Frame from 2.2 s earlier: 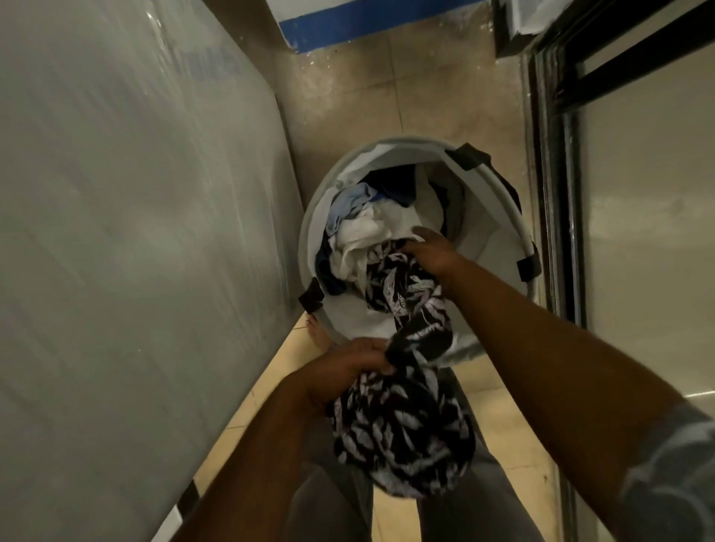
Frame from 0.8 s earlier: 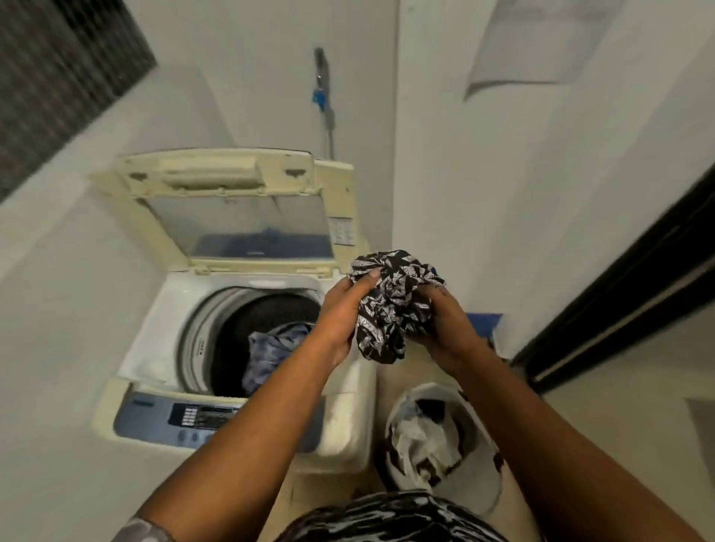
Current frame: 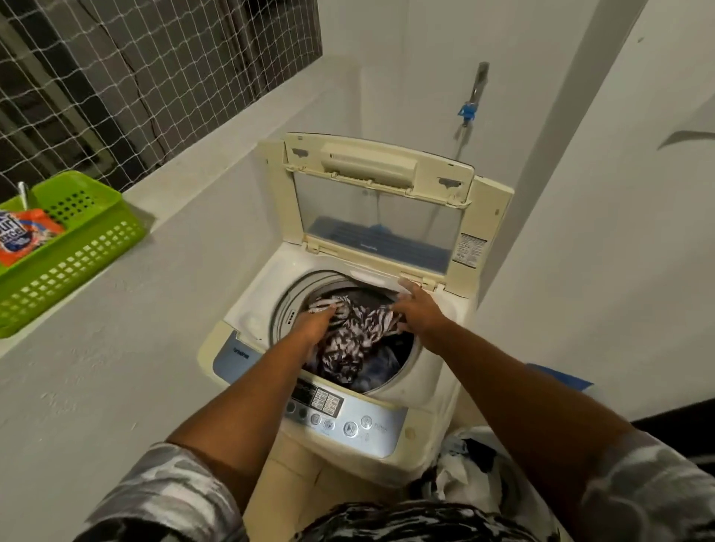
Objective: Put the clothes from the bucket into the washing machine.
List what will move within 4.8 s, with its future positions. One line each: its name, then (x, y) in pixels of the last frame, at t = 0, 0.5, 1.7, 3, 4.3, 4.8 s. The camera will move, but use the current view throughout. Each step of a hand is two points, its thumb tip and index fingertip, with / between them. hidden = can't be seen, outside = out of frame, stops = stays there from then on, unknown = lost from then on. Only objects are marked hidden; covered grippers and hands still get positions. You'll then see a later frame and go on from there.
black and white patterned garment: (353, 332) (348, 363) stops
white garment: (458, 478) (458, 478) (458, 478) (460, 497) hidden (534, 465)
left hand: (338, 305)/(331, 320) (413, 327)/(410, 338) (465, 493)/(456, 491) (454, 496)/(453, 493) unknown
right hand: (390, 309)/(396, 283) (482, 338)/(480, 329) (466, 511)/(466, 510) (493, 516)/(492, 515) unknown

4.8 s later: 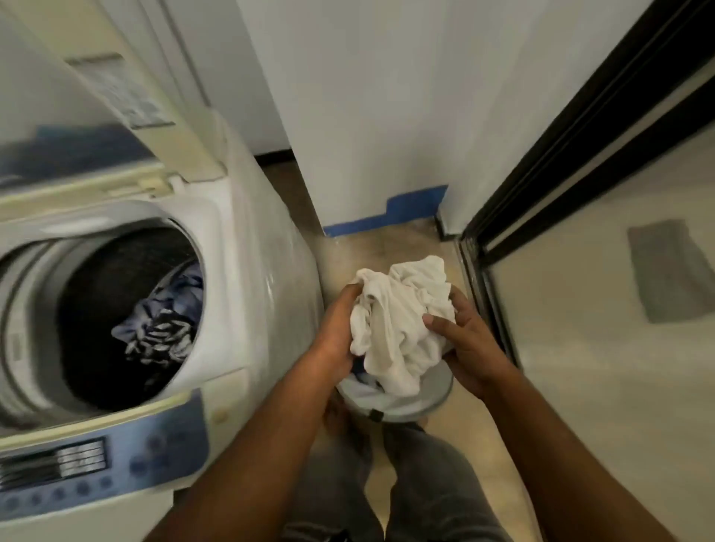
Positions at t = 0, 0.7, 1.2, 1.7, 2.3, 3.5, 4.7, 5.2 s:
white garment: (400, 322) (72, 292) (114, 328) (163, 350) stops
white garment: (398, 340) (398, 340) (398, 340) (398, 340) (398, 340) (394, 333) (386, 369) (391, 366)
left hand: (366, 278)/(385, 297) outside (31, 332)/(26, 346) (115, 295)/(131, 310) (405, 332)/(390, 329) (380, 349)/(373, 359) (367, 355)/(365, 363) unknown
right hand: (419, 321)/(426, 285) outside/(67, 204) (50, 301)/(81, 252) (215, 239)/(213, 227) (418, 327)/(418, 326) (385, 361)/(387, 353) (404, 368)/(388, 356) (455, 315)/(448, 307)

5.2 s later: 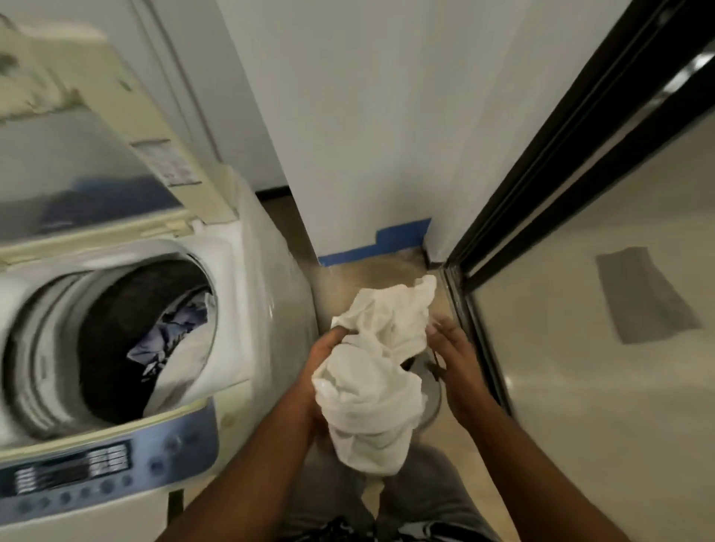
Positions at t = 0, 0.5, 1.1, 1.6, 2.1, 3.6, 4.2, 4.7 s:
white garment: (374, 374) (189, 323) (76, 315) (153, 360) (146, 367) stops
olive green garment: (390, 356) (390, 356) (390, 356) (390, 356) (390, 356) (396, 356) (381, 372) (380, 399)
right hand: (426, 331)/(421, 324) (232, 253)/(238, 222) (39, 290)/(65, 262) (121, 295)/(130, 285) (342, 290)/(341, 288) (387, 382)/(387, 380) (375, 396)/(373, 390) (383, 382)/(377, 380)

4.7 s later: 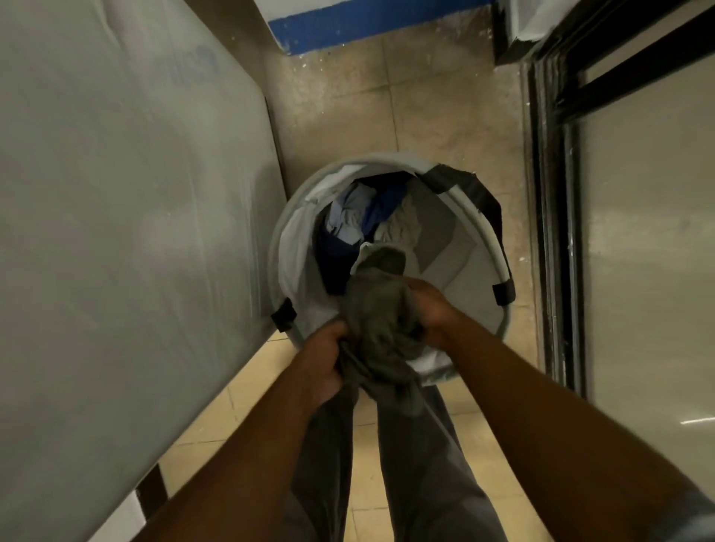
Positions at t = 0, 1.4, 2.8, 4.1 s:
olive green garment: (382, 324) hidden outside outside

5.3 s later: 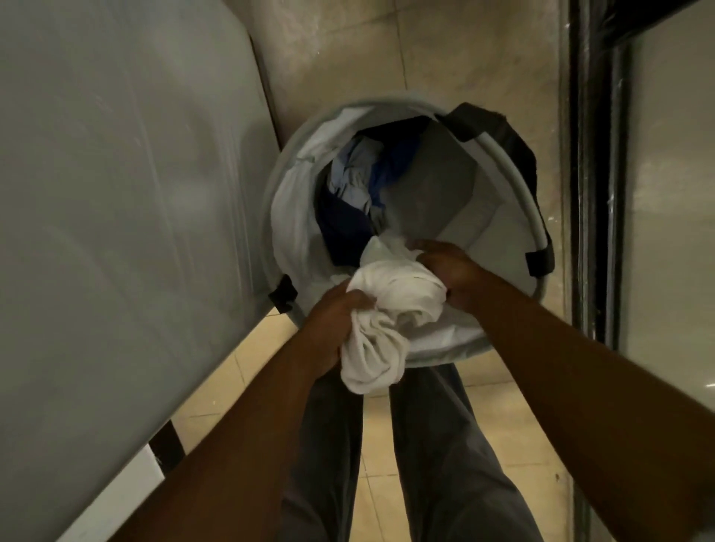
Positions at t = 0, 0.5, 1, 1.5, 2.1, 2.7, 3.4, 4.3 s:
white garment: (389, 311) (422, 311) hidden hidden outside stops
left hand: (373, 300)/(380, 293) (433, 278)/(422, 253) unknown
right hand: (422, 266)/(412, 251) (506, 296)/(441, 291) unknown

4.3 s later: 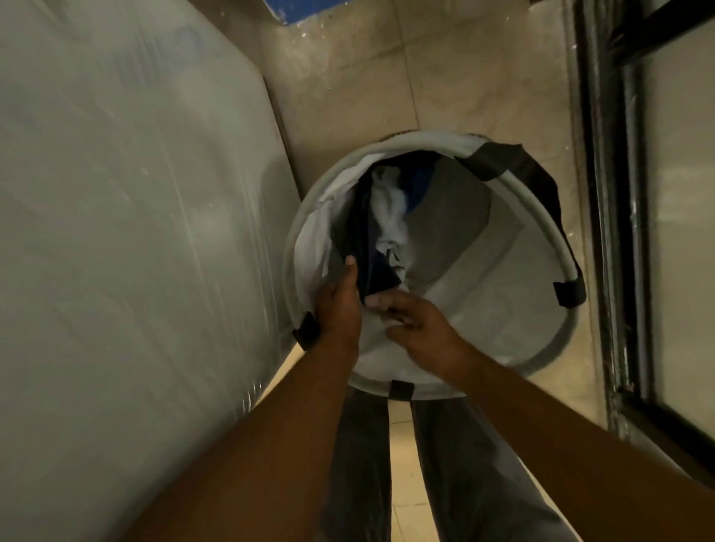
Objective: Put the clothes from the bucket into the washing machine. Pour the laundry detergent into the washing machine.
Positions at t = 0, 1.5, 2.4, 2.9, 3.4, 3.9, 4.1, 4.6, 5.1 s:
bunch of navy, blue and gray clothes: (382, 229) outside hidden hidden hidden outside outside outside outside

